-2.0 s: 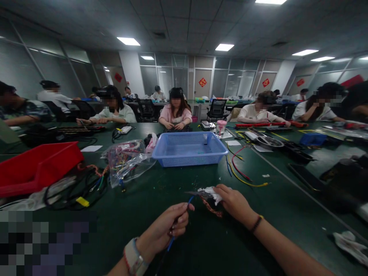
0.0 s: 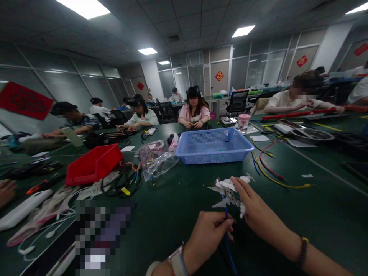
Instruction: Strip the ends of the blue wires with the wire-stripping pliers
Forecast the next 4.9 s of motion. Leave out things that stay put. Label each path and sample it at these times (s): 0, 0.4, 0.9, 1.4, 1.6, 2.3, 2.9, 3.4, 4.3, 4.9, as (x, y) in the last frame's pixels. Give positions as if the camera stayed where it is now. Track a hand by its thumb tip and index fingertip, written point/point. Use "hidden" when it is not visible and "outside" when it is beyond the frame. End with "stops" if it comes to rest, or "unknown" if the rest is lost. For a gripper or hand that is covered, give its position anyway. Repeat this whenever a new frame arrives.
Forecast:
blue wire with exposed copper end: (227, 224) (226, 221) (227, 227) (225, 225) (223, 226) (213, 213) (214, 213) (214, 213) (214, 211) (216, 211)
wire-stripping pliers: (232, 197) (229, 195) (235, 196) (234, 192) (236, 194) (241, 199) (240, 204) stops
crumpled white tissue: (236, 186) (238, 189) (243, 197) (243, 192) (245, 192) (247, 188) (245, 193) (247, 193) stops
left hand: (234, 220)/(236, 229) (232, 219)/(235, 228) (236, 222)/(236, 230) (235, 220)/(235, 214) (233, 216)/(232, 217) (220, 209)/(224, 219) (219, 209)/(221, 222) (221, 209)/(221, 223) (224, 213)/(229, 215) (222, 212)/(229, 215)
right hand: (251, 207)/(232, 179) (249, 199)/(232, 182) (245, 194)/(237, 189) (250, 193)/(238, 184) (250, 194)/(238, 184) (253, 195)/(235, 181) (255, 205)/(229, 187) (247, 199)/(233, 190) (250, 198)/(236, 191) (248, 202)/(232, 188)

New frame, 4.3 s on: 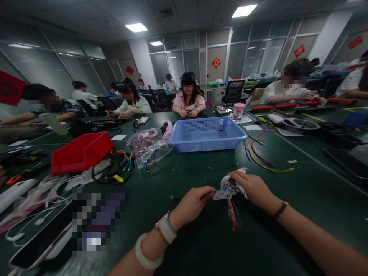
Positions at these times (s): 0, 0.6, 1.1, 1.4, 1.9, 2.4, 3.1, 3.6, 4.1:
blue wire with exposed copper end: (207, 194) (209, 194) (210, 195) (209, 195) (209, 194) (210, 195) (206, 198) (209, 206) (209, 208)
wire-stripping pliers: (231, 186) (231, 187) (233, 188) (233, 186) (232, 186) (233, 187) (232, 178) stops
left hand: (215, 195)/(220, 197) (214, 194)/(220, 196) (215, 196)/(221, 198) (216, 199)/(222, 196) (215, 196)/(222, 197) (215, 197)/(223, 200) (216, 189)/(220, 197) (219, 193)/(222, 204) (221, 197)/(223, 208)
right hand: (240, 182)/(228, 176) (239, 186)/(224, 174) (238, 181)/(232, 178) (239, 182)/(229, 175) (239, 184)/(226, 173) (239, 185)/(226, 175) (244, 180)/(232, 165) (240, 179)/(231, 166) (241, 175)/(233, 171)

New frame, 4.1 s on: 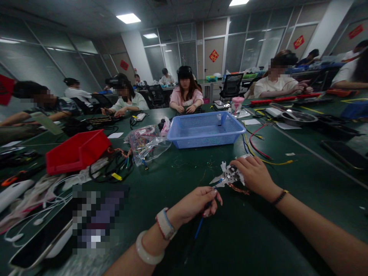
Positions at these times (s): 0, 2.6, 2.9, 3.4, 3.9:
blue wire with exposed copper end: (208, 202) (208, 198) (207, 198) (204, 191) (197, 187)
wire-stripping pliers: (231, 175) (229, 134) (232, 157) (240, 164) (253, 153)
crumpled white tissue: (239, 170) (231, 142) (237, 150) (246, 157) (244, 169)
left hand: (220, 192)/(222, 202) (219, 194)/(224, 202) (219, 193)/(223, 202) (211, 183)/(212, 191) (202, 173)/(193, 160)
right hand: (239, 169)/(231, 165) (233, 143)/(235, 144) (243, 159)/(238, 155) (254, 162)/(245, 152) (240, 161)/(236, 159)

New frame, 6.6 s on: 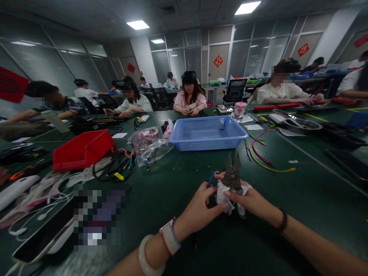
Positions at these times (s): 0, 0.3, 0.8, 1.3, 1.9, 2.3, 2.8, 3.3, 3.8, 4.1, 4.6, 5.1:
wire-stripping pliers: (233, 181) (233, 186) (239, 176) (255, 169) (248, 173) (240, 174) (239, 176) (241, 175) (247, 167) (244, 166) (238, 168) (237, 172)
crumpled white tissue: (227, 197) (224, 196) (229, 185) (262, 165) (256, 164) (250, 170) (249, 167) (250, 169) (252, 169) (250, 168) (246, 171) (242, 174)
left hand: (225, 205)/(226, 196) (225, 203)/(226, 200) (225, 205)/(219, 183) (215, 192)/(216, 189) (210, 189)/(207, 171) (206, 178)/(209, 181) (207, 180)/(209, 182) (207, 180)/(210, 183) (210, 181)/(213, 186) stops
right hand: (225, 194)/(217, 178) (224, 199)/(216, 179) (228, 185)/(225, 173) (258, 167)/(251, 153) (258, 168)/(248, 156) (253, 171)/(244, 158) (252, 172)/(243, 162) (250, 172)/(245, 160) (245, 169)/(242, 164) (247, 170)/(242, 164) (249, 172)/(244, 168) (242, 176)/(235, 168)

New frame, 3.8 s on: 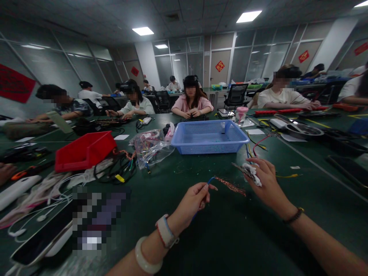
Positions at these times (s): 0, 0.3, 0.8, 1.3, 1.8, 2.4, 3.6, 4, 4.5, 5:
blue wire with exposed copper end: (203, 195) (203, 194) (204, 194) (205, 196) (207, 199) (207, 189) (201, 185) (193, 179) (206, 187) (210, 191)
wire-stripping pliers: (248, 172) (245, 171) (240, 173) (238, 176) (232, 179) (232, 186) (228, 194) (231, 191) (243, 173) (235, 179)
crumpled white tissue: (254, 174) (251, 173) (247, 176) (244, 179) (239, 179) (245, 202) (233, 218) (235, 215) (253, 172) (246, 174)
left hand: (211, 185)/(214, 190) (209, 184)/(212, 190) (209, 184)/(212, 191) (211, 185)/(214, 192) (214, 187)/(217, 194) (212, 187)/(218, 190) (204, 184)/(208, 185) (199, 177)/(202, 178) (209, 188)/(213, 191) (212, 192)/(218, 193)
right hand: (247, 174)/(243, 169) (248, 175)/(243, 169) (250, 177)/(245, 173) (243, 181)/(236, 173) (245, 183)/(234, 172) (231, 194)/(236, 202) (228, 214)/(217, 214) (235, 210)/(220, 207) (254, 177)/(243, 161) (251, 180)/(238, 162)

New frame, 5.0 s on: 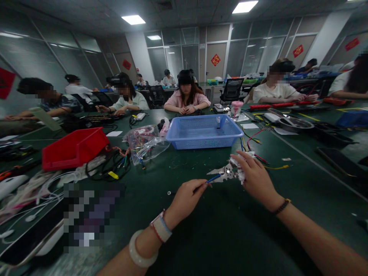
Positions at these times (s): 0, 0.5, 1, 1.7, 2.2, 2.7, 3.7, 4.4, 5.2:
crumpled white tissue: (240, 166) (237, 168) (236, 168) (237, 169) (236, 170) (236, 172) (235, 176) (237, 172) (237, 167)
left hand: (206, 185)/(212, 186) (206, 185)/(211, 186) (206, 185)/(210, 185) (205, 185)/(211, 185) (205, 186)/(212, 186) (206, 185)/(211, 187) (208, 187)/(209, 191) (208, 190)/(211, 198) (216, 196)/(217, 198)
right hand: (244, 172)/(232, 156) (243, 176)/(229, 158) (242, 175)/(228, 158) (241, 177)/(229, 160) (240, 175)/(229, 160) (238, 170)/(231, 162) (233, 174)/(231, 170) (240, 169)/(232, 162) (242, 173)/(227, 158)

